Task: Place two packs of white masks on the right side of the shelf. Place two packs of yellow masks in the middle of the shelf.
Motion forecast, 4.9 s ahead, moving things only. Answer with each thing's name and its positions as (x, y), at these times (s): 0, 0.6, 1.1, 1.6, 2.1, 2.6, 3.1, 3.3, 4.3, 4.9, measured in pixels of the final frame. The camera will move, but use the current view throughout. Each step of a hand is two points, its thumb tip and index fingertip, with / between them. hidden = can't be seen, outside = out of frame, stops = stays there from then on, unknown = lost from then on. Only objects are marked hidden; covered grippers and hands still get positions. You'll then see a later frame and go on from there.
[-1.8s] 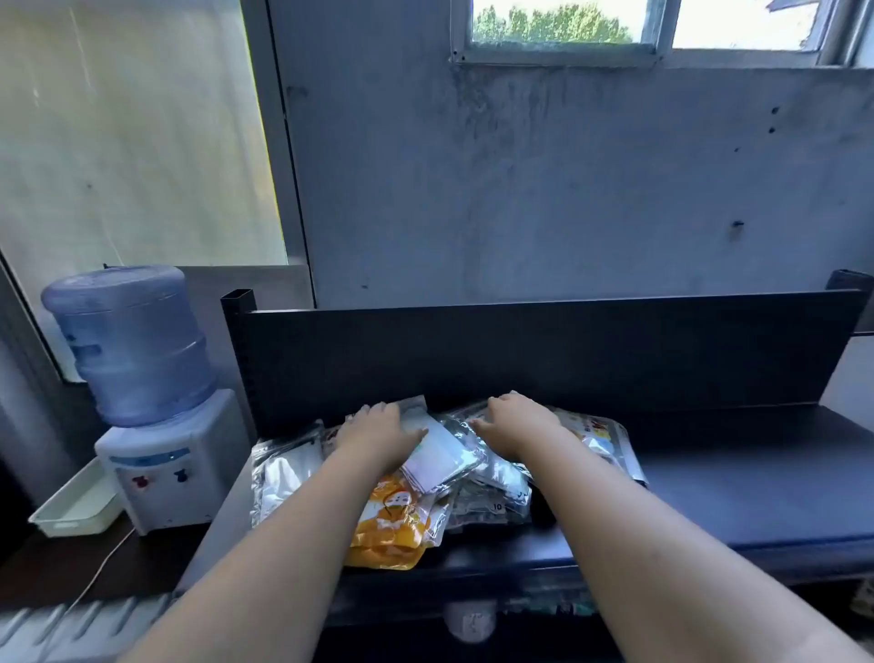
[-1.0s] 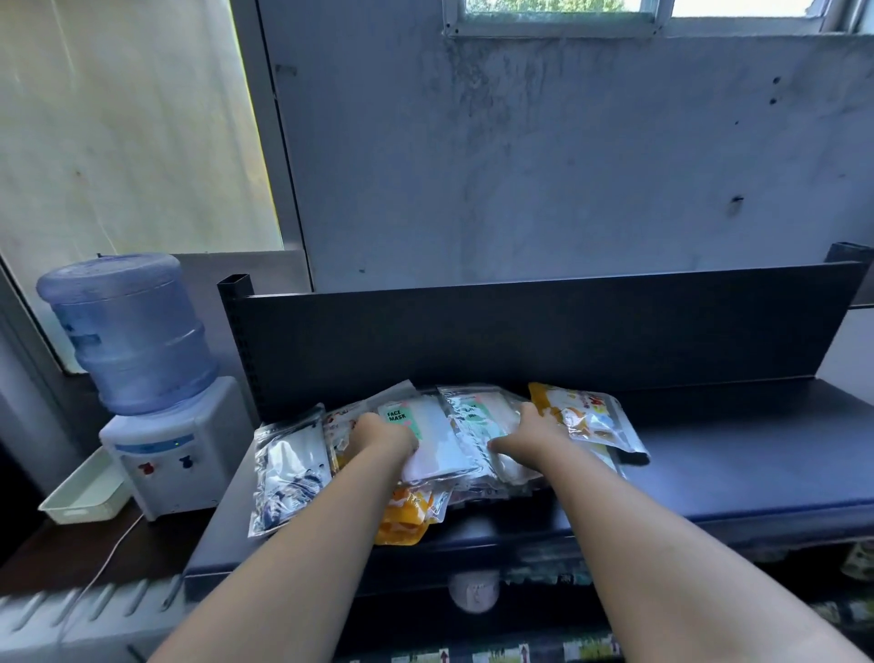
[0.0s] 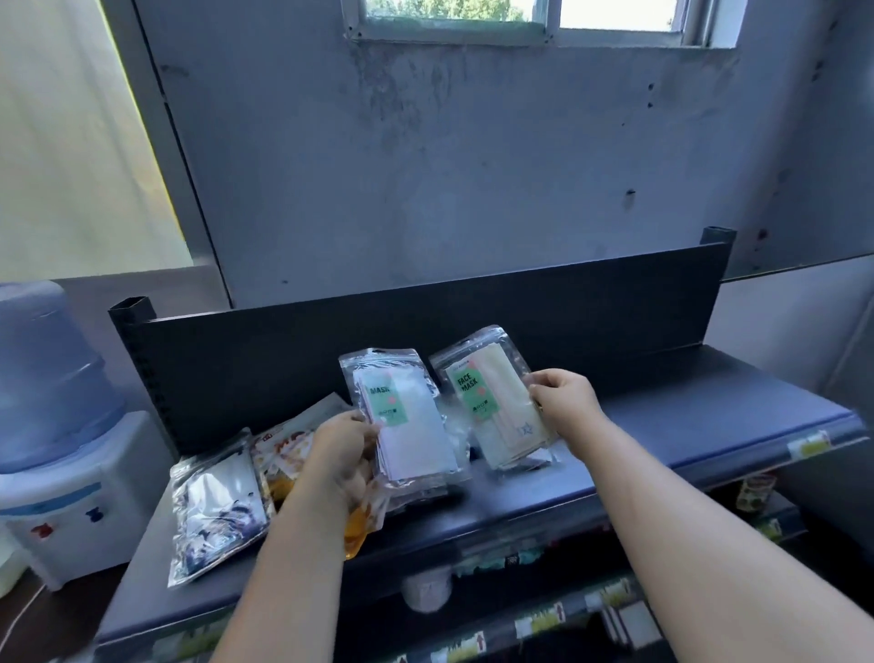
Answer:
white mask pack with green label: (403, 421) (580, 383) (642, 396) (718, 384) (742, 374) hidden hidden hidden hidden hidden
white mask pack with green label: (494, 401) (636, 377) (677, 365) (730, 343) (736, 373) (725, 376) (718, 370) stops
left hand: (377, 434)/(388, 424) (565, 403)/(566, 390) (628, 407)/(627, 394) (701, 385)/(685, 376) (734, 373)/(728, 376) (795, 410)/(747, 385) (777, 399)/(730, 377) (773, 382)/(725, 360) (595, 369)/(545, 357) (426, 411)/(386, 399)
right hand: (538, 394)/(521, 385) (683, 373)/(672, 365) (730, 353)/(712, 349) (786, 331)/(771, 326) (790, 355)/(768, 346) (773, 374)/(758, 369) (760, 376)/(748, 372) (758, 363)/(746, 350) (602, 354)/(591, 338) (456, 404)/(455, 381)

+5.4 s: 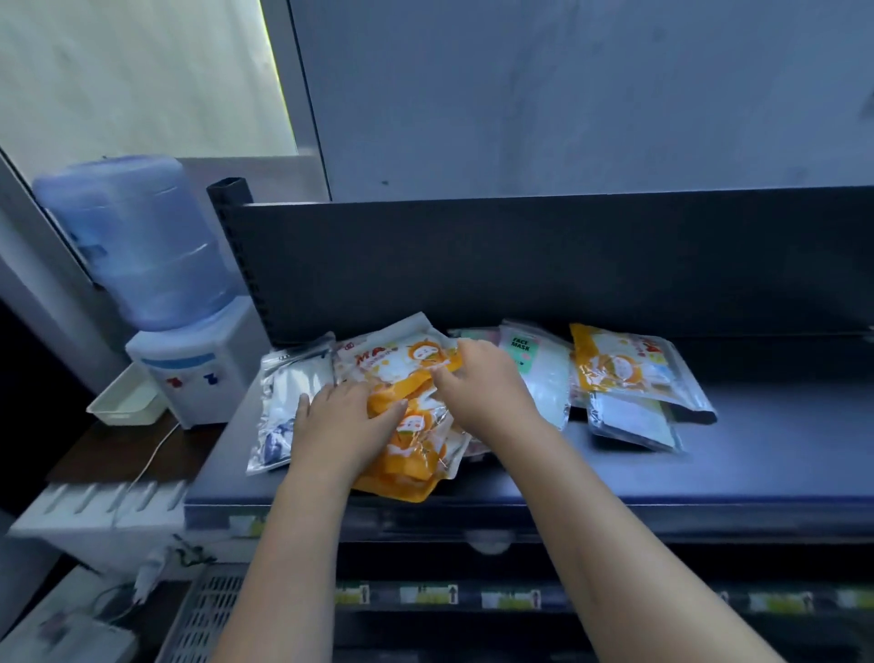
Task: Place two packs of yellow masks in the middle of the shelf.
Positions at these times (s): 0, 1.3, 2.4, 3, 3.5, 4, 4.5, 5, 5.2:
yellow cartoon mask pack: (403, 358) (485, 328) (524, 339) (540, 337) (600, 324) (672, 312) (826, 338) (831, 371) (841, 375)
yellow cartoon mask pack: hidden (392, 354) (433, 344) (438, 335) (472, 306) (519, 287) (712, 325) (808, 346) (818, 357)
left hand: (401, 396)/(374, 387) (426, 387)/(417, 376) (427, 356)/(381, 339) (414, 330)/(387, 307) (457, 292)/(446, 270) (500, 255)/(494, 239) (695, 305)/(682, 292) (799, 330)/(785, 318) (810, 345)/(785, 330)
right hand: (443, 368)/(451, 365) (531, 321)/(523, 333) (554, 348)/(550, 334) (570, 345)/(567, 331) (629, 338)/(629, 325) (713, 332)/(720, 320) outside outside outside

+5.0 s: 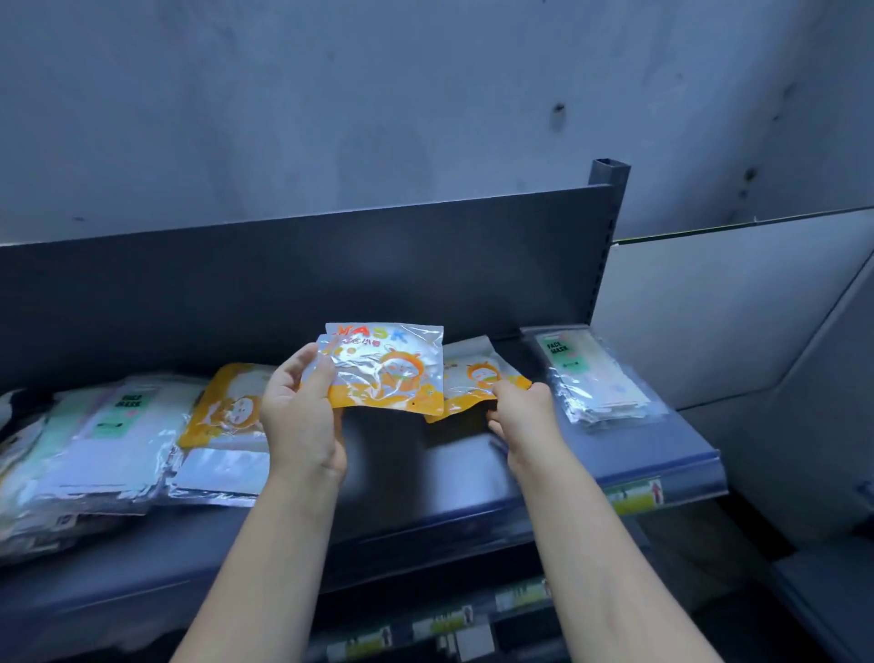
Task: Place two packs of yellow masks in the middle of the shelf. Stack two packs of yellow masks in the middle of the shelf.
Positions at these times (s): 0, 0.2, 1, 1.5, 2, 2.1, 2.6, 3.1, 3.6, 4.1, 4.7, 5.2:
yellow cartoon mask pack: (382, 368) (407, 375) (459, 379) (465, 378) (459, 369) (465, 373) stops
yellow cartoon mask pack: (69, 531) (69, 531) (69, 531) (69, 531) (69, 531) (69, 531) (69, 531) (69, 531) (69, 531) (82, 519) (103, 495) (153, 425)
left hand: (329, 360)/(319, 348) (354, 372)/(343, 357) (451, 400)/(437, 377) (485, 430)/(448, 380) (471, 398)/(434, 363) (446, 385)/(403, 346) (327, 392)/(283, 349) (186, 406)/(148, 367) outside outside outside outside
right hand: (496, 390)/(498, 394) (509, 396)/(512, 399) (510, 385)/(494, 367) (503, 386)/(507, 368) (473, 378)/(484, 377) (466, 371)/(476, 351) (368, 382)/(388, 346) (213, 404)/(252, 363) outside/(18, 424) outside outside outside

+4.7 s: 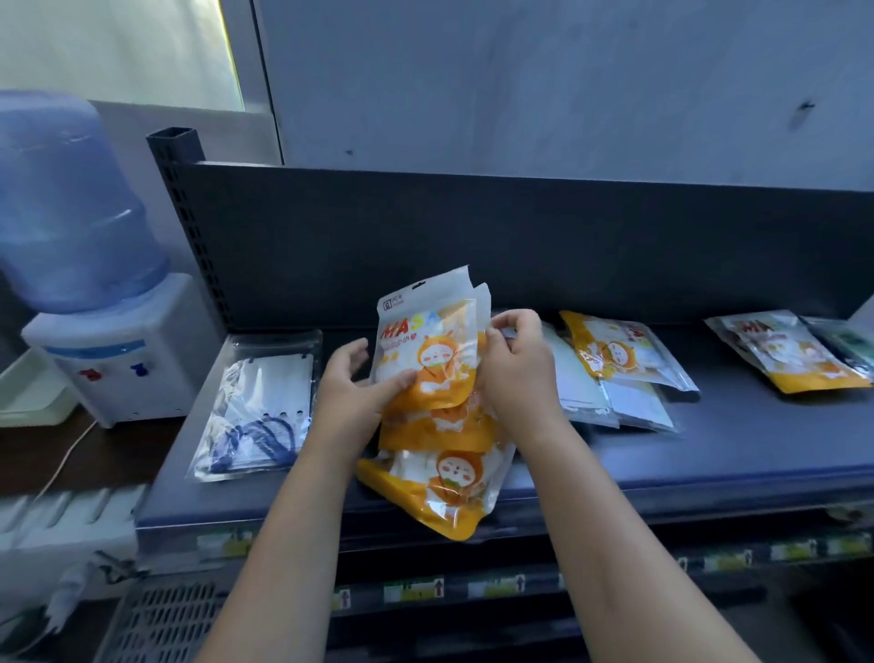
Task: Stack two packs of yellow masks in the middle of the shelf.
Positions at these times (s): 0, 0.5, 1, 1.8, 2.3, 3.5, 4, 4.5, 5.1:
yellow cartoon mask pack: (426, 344) (428, 341) (515, 315) (762, 321) (752, 335) (759, 326) (771, 328) (754, 327) (752, 327)
yellow cartoon mask pack: (457, 410) (512, 354) (637, 339) outside (848, 341) hidden hidden hidden hidden
left hand: (413, 369)/(364, 339) (383, 363)/(363, 339) (482, 345)/(483, 317) (771, 352)/(762, 307) (771, 360)/(771, 320) (864, 371)/(791, 318) outside/(818, 315) (842, 373)/(793, 328) (852, 361)/(792, 327)
right hand: (500, 326)/(491, 323) (530, 329)/(522, 321) (678, 325)/(664, 337) outside (871, 339)/outside (830, 327)/(815, 331) (847, 319)/(825, 310) (836, 327)/(833, 332) (840, 326)/(822, 317)

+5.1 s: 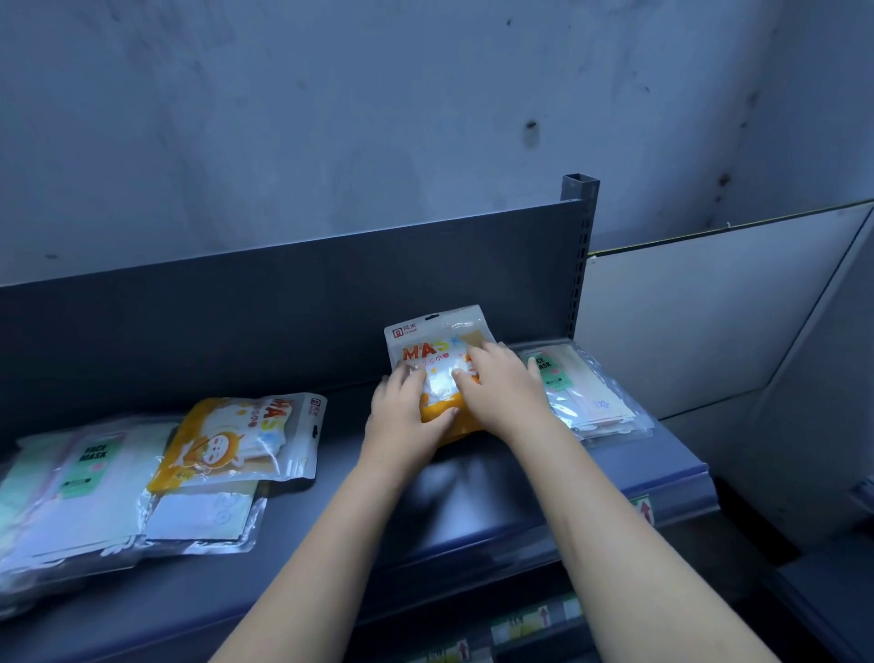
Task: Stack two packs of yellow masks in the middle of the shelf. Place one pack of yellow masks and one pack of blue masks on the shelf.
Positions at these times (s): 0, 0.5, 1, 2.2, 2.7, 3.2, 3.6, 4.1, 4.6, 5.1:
yellow cartoon mask pack: hidden hidden outside outside outside outside outside outside (175, 427) (414, 341)
clear mask pack with blue ear loops: hidden hidden hidden outside outside outside outside outside (120, 394) (303, 397)
left hand: (456, 408)/(429, 373) (434, 402)/(392, 356) (301, 409)/(265, 371) outside outside outside outside outside (120, 448)/(117, 409) (261, 442)/(262, 397)
right hand: (461, 366)/(469, 353) (447, 373)/(463, 339) (337, 397)/(359, 356) outside outside outside outside outside (254, 415)/(243, 410) (468, 324)/(449, 315)

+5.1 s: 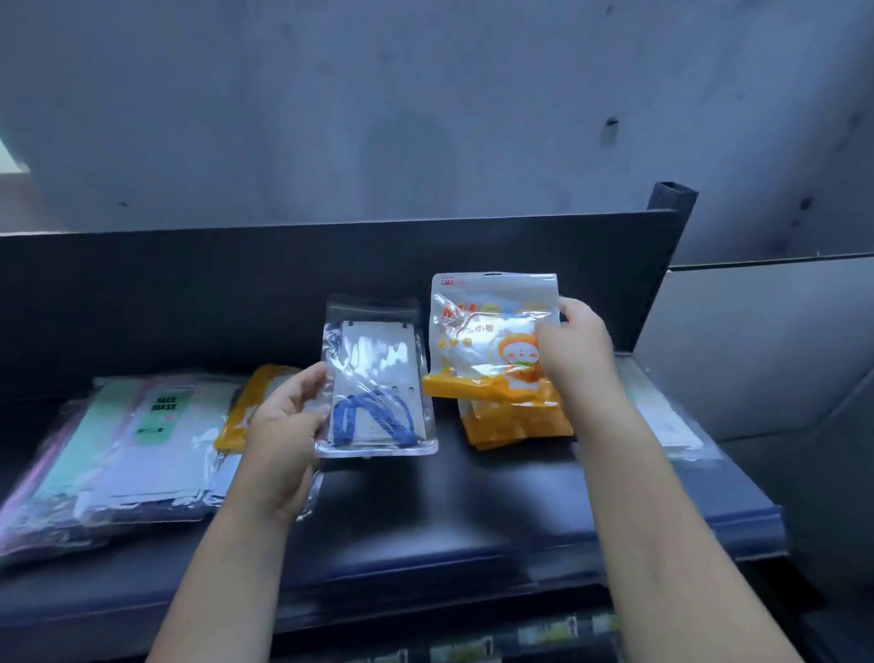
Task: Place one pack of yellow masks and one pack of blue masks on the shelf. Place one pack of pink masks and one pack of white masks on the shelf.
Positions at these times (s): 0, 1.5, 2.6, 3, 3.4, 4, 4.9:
yellow cartoon mask pack: (494, 339) (523, 359) stops
clear mask pack with blue ear loops: (374, 379) (465, 366) (632, 399) (622, 395) (639, 397) stops
left hand: (331, 418)/(334, 374) (508, 375)/(496, 353) (650, 486)/(656, 467) (643, 463)/(642, 446) (652, 464)/(637, 426) (562, 384)/(524, 345) (118, 434)/(87, 423)
right hand: (551, 328)/(530, 316) (496, 364)/(511, 342) (684, 424)/(683, 408) (669, 431)/(671, 400) (675, 426)/(679, 402) (608, 389)/(625, 354) (156, 455)/(201, 409)

